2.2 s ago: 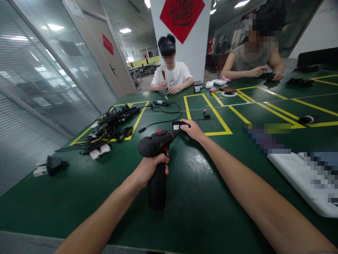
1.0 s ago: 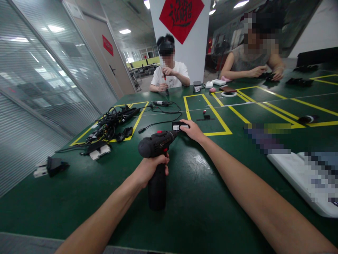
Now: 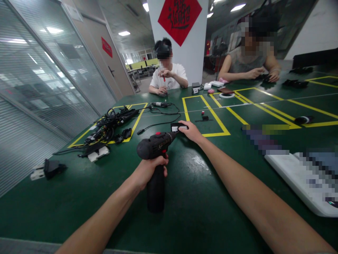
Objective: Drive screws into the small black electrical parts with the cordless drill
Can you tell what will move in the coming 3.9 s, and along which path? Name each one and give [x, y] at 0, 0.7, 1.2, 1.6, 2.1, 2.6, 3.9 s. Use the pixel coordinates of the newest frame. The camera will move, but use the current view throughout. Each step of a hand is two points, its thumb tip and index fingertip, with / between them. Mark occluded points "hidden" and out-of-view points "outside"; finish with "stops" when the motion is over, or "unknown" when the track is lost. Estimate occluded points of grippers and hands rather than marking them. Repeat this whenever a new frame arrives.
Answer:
black and red cordless drill: [154, 151] [154, 151] [154, 152] [153, 151] [154, 150] [153, 150] [182, 179]
left hand: [168, 160]/[169, 158] [168, 162]/[169, 159] [168, 161]/[169, 159] [168, 161]/[168, 160] [167, 160]/[168, 159] [167, 160]/[168, 158] [175, 194]/[179, 175]

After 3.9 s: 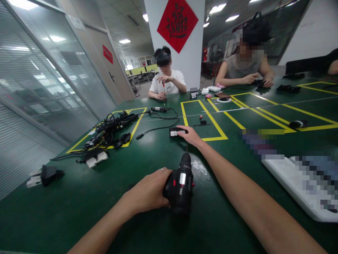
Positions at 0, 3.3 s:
black and red cordless drill: [181, 185] [145, 195]
left hand: [174, 201]/[178, 181] [185, 206]/[207, 186]

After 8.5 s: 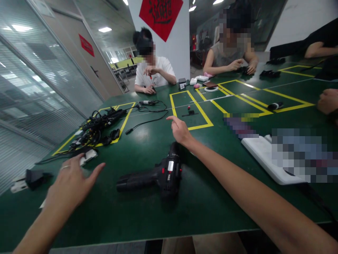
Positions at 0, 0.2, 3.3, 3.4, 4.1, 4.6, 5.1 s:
black and red cordless drill: [166, 175] [166, 175] [166, 175] [166, 175] [166, 175] [166, 175] [160, 182]
small black electrical part with white blocks: hidden [62, 192] hidden [90, 181] [164, 130] [163, 130] [159, 132]
right hand: [174, 124]/[166, 121] [163, 131]/[156, 131] [148, 148]/[148, 147] [148, 148]/[148, 147] [151, 153]/[149, 151] [149, 152]/[150, 152] [152, 141]/[154, 146]

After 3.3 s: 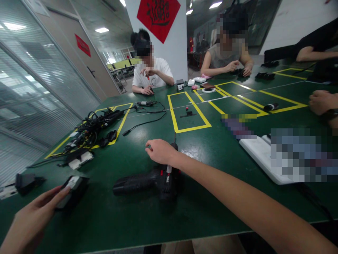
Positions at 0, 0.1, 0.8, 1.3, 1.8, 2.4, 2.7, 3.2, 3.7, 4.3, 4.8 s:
black and red cordless drill: [163, 181] [163, 181] [163, 181] [163, 181] [159, 184] [170, 148] [188, 111] [214, 131] [199, 133] [193, 140] [191, 141]
small black electrical part with white blocks: hidden [85, 184] [162, 131] [161, 130] [157, 133] [157, 133] [157, 133] [159, 133] [160, 131] stops
right hand: [145, 149]/[145, 148] [145, 149]/[145, 149] [148, 154]/[147, 153] [147, 153]/[148, 153] [150, 142]/[152, 147] [188, 138]/[185, 130] [186, 149]/[179, 129] [194, 135]/[195, 141] [186, 145]/[186, 140] [186, 155]/[183, 153] [184, 154]/[182, 155]

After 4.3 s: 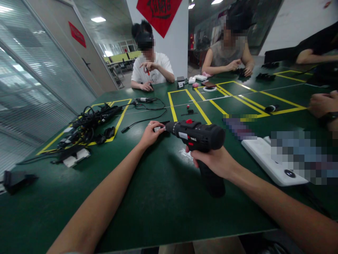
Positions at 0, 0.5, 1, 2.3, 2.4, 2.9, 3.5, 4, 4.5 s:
black and red cordless drill: [200, 140] [198, 140] [198, 140] [183, 128] [187, 132] [188, 138] stops
left hand: [164, 129]/[165, 127] [163, 129]/[165, 127] [164, 129]/[165, 127] [164, 127]/[164, 125] [164, 127]/[164, 125] [164, 127]/[164, 125] [163, 128]/[164, 125] [162, 129]/[161, 121] unknown
right hand: [190, 155]/[187, 153] [189, 155]/[186, 155] [187, 154]/[185, 155] [173, 149]/[174, 145] [176, 151]/[179, 150] [180, 154]/[181, 151] stops

